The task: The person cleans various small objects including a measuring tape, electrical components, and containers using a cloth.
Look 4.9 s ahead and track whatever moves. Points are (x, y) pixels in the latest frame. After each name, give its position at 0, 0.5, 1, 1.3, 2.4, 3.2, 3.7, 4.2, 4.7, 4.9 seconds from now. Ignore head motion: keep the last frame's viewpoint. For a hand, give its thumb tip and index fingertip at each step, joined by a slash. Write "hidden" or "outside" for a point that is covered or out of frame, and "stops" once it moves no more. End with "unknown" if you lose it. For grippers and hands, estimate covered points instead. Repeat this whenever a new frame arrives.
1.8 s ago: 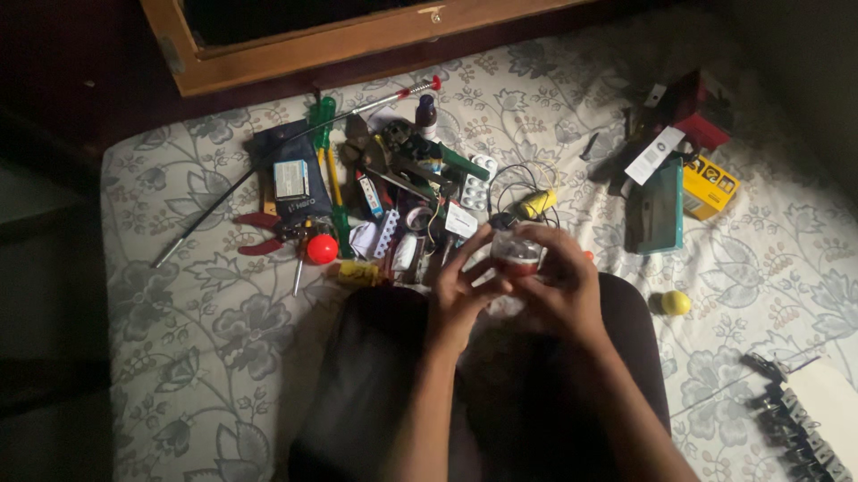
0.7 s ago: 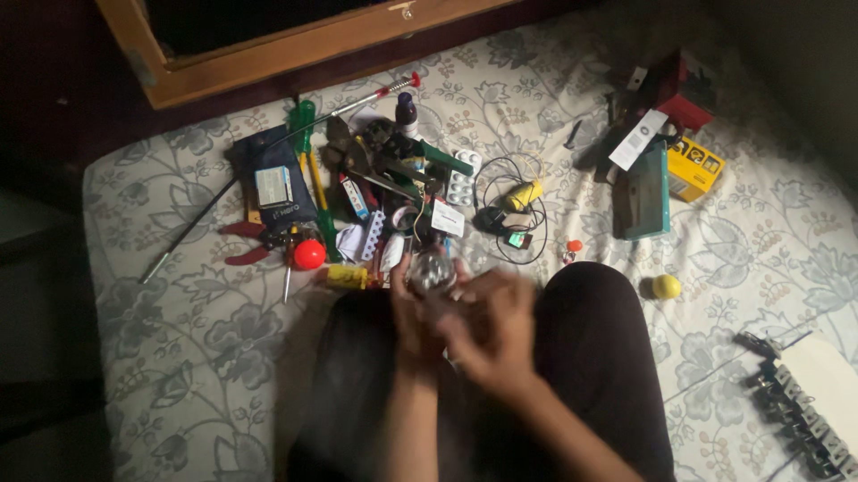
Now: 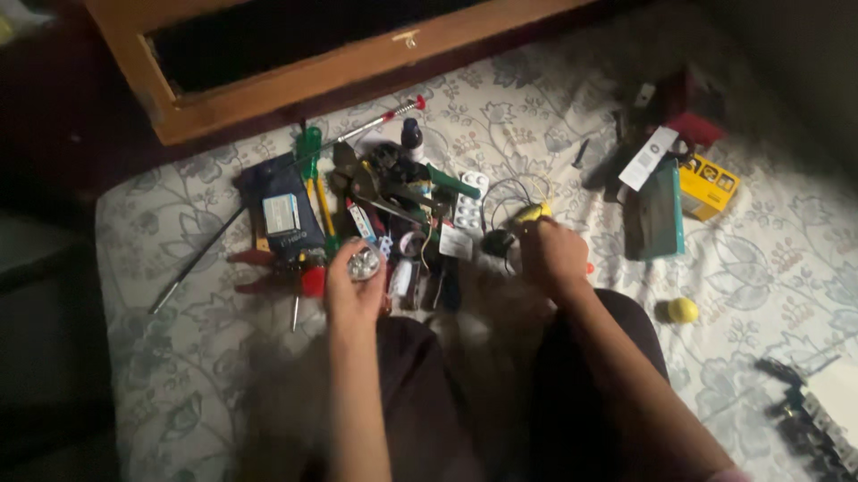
small clear jar with red lid: (363, 264) (341, 227) (340, 244) stops
white and pink cloth: hidden hidden (516, 314) (537, 331) (498, 378) (553, 430) (546, 318) (570, 301) (519, 284) (514, 272)
small white measuring tape case: hidden (532, 237) (513, 261) (521, 270) hidden (854, 387) stops
yellow capacitor with wires: (535, 213) (535, 213) (535, 213) (535, 213) (535, 213) (546, 248) (539, 244) hidden hidden hidden
left hand: (348, 241)/(349, 239) (349, 223)/(329, 219) (514, 264)/(516, 242) (534, 289)/(542, 263) (518, 289)/(516, 275) (547, 266)/(544, 249) (518, 269)/(525, 259) (494, 305)/(498, 281) (499, 309)/(503, 289) (502, 319)/(505, 294)
right hand: (525, 238)/(525, 238) (521, 228)/(523, 229) (546, 256)/(539, 257) (562, 270)/(552, 268) (535, 401)/(543, 393) (532, 340)/(527, 335) (602, 284)/(585, 262) (639, 263)/(644, 261) (524, 317)/(525, 275) (522, 305)/(541, 261)

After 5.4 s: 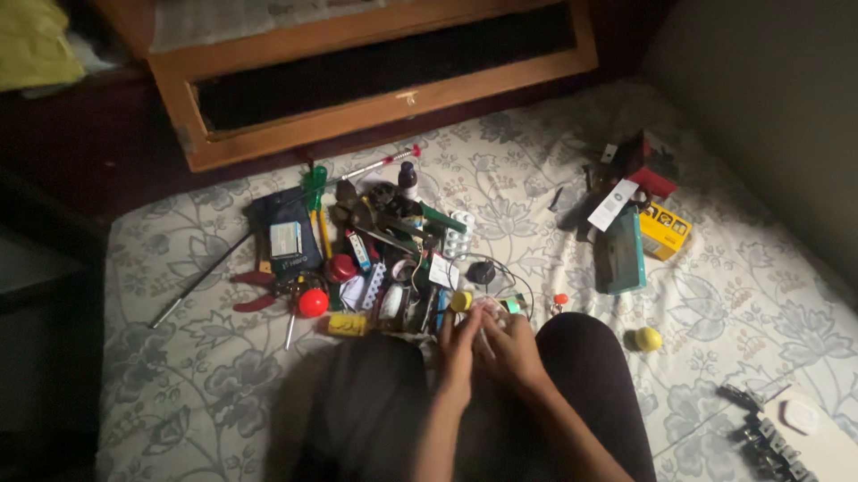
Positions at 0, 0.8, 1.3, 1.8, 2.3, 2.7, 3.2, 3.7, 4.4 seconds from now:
white and pink cloth: (488, 317) (462, 309) (534, 262) (489, 373) (455, 295) (530, 305) (459, 321) (542, 280) (532, 336)
yellow capacitor with wires: (461, 301) (461, 302) (461, 303) (430, 308) (434, 305) (437, 302) (418, 306) (359, 289) (359, 289)
left hand: (476, 315)/(451, 306) (444, 302)/(454, 292) (445, 300)/(460, 288) (412, 302)/(418, 291) (447, 315)/(462, 303) (416, 292)/(436, 272) (399, 295)/(419, 285) (451, 249)/(438, 228) (563, 196)/(557, 191)
right hand: (487, 313)/(484, 333) (464, 344)/(456, 327) (514, 289)/(515, 286) (490, 367)/(483, 346) (462, 329)/(455, 286) (552, 303)/(542, 283) (480, 344)/(456, 334) (575, 278)/(561, 267) (553, 330)/(541, 325)

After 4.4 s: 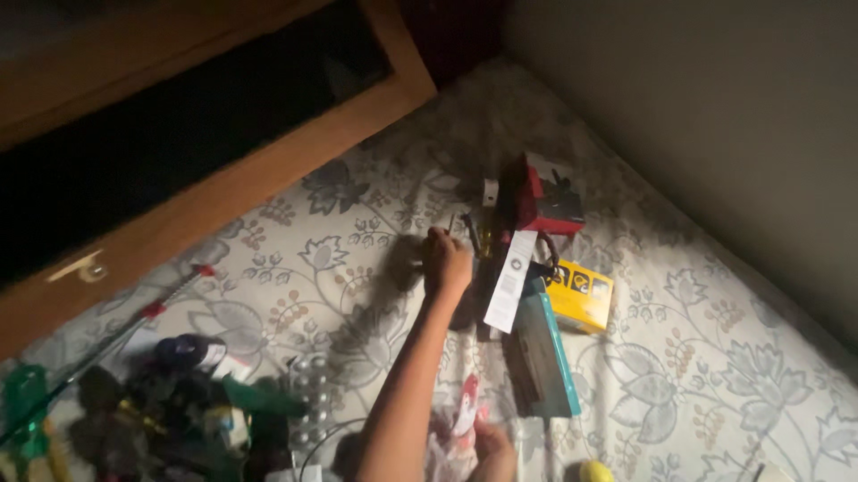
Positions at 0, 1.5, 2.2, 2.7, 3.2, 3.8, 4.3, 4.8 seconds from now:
white and pink cloth: (459, 435) outside outside outside outside outside outside outside
small dark metal bolt: (437, 248) hidden hidden outside outside outside hidden hidden
left hand: (456, 236)/(446, 230) outside outside outside outside outside outside outside
right hand: (483, 423)/(467, 410) outside outside outside outside outside outside outside

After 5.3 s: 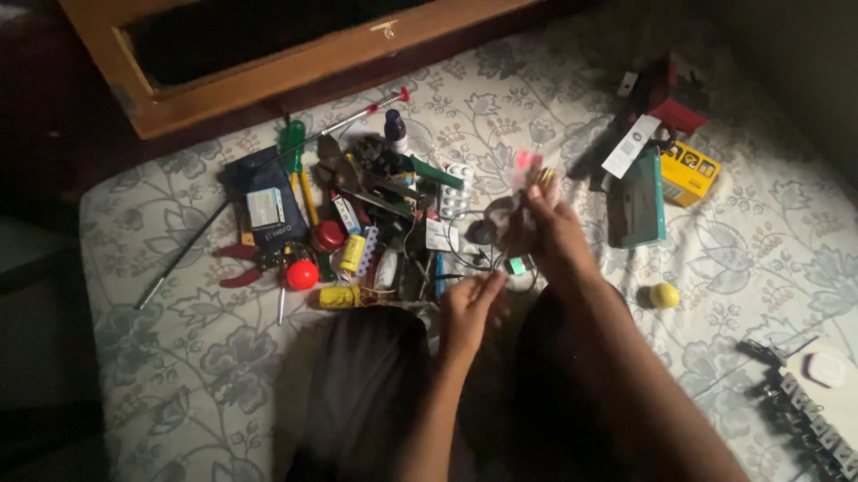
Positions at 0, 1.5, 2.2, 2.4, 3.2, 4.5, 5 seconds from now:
white and pink cloth: (520, 208) (460, 244) (529, 210) (539, 210) (500, 211) (505, 220) (502, 218)
small yellow screwdriver: (542, 183) (437, 235) (368, 253) stops
white paper strip: (630, 145) (630, 145) (630, 145) (630, 145) (620, 138) (840, 343) (840, 343)
flat metal file with red and green handle: hidden hidden (598, 136) (598, 136) (598, 136) (598, 136) (607, 87)
left hand: (498, 275)/(502, 283) (448, 250)/(438, 235) (374, 244)/(355, 255) (444, 215)/(392, 209) (619, 175)/(617, 172) (650, 199)/(626, 190) (578, 117)/(573, 119)
right hand: (532, 194)/(518, 197) (466, 273)/(461, 265) (533, 219)/(537, 220) (538, 216)/(535, 216) (517, 211)/(512, 201) (513, 221)/(509, 214) (538, 219)/(532, 215)

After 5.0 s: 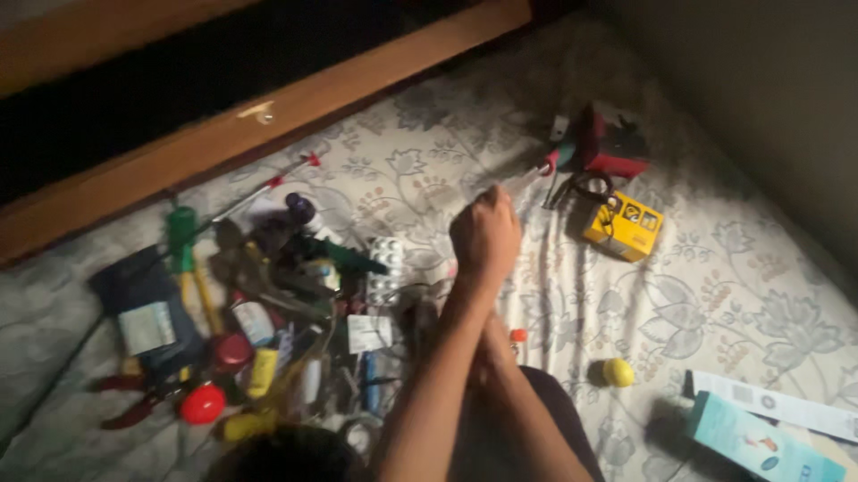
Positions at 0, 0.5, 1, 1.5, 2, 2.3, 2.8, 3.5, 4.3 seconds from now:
white and pink cloth: (436, 301) (472, 317) (425, 354) (519, 259) (385, 375) (421, 307) (468, 370) (373, 399) (381, 407)
flat metal file with red and green handle: (534, 174) (425, 383) (449, 364) (441, 379) (394, 379) (420, 358) (392, 332) (352, 342) (331, 380)
left hand: (506, 204)/(501, 205) (465, 258)/(463, 243) (481, 450)/(458, 433) (461, 454)/(449, 445) (391, 401)/(412, 382) (389, 411)/(427, 432) (377, 393)/(403, 366) (352, 397)/(388, 352) (356, 402)/(375, 368)
right hand: (474, 301)/(468, 295) (507, 327)/(483, 291) (459, 351)/(455, 351) (510, 270)/(486, 250) (392, 439)/(364, 391) (420, 323)/(409, 309) (474, 381)/(475, 336) (384, 444)/(385, 381) (368, 446)/(377, 397)

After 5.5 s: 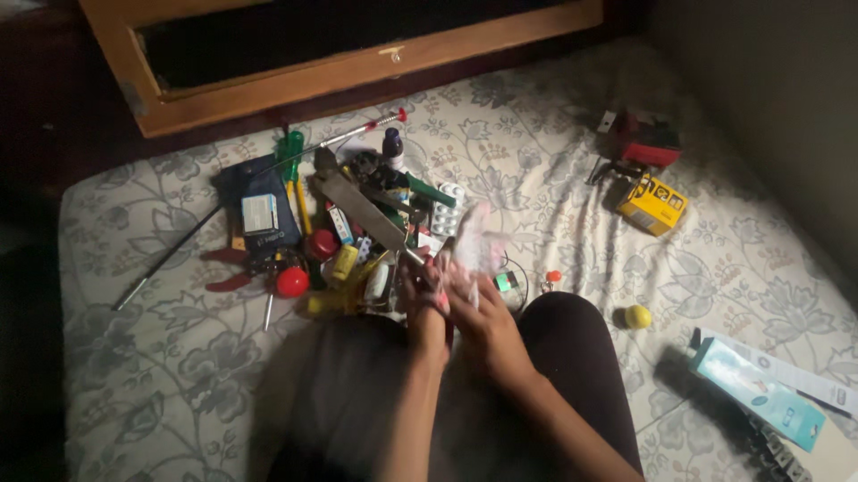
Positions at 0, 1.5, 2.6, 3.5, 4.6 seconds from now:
white and pink cloth: (469, 257) (465, 272) (480, 244) (512, 221) (455, 271)
flat metal file with red and green handle: (401, 246) (452, 235) (495, 230) (477, 254) (415, 251)
left hand: (431, 275)/(431, 253) (450, 261)/(464, 261) (480, 274)/(479, 261) (468, 272)/(475, 278) (427, 266)/(448, 237)
right hand: (455, 319)/(446, 286) (470, 290)/(475, 259) (489, 253)/(487, 228) (524, 225)/(508, 205) (445, 317)/(455, 276)

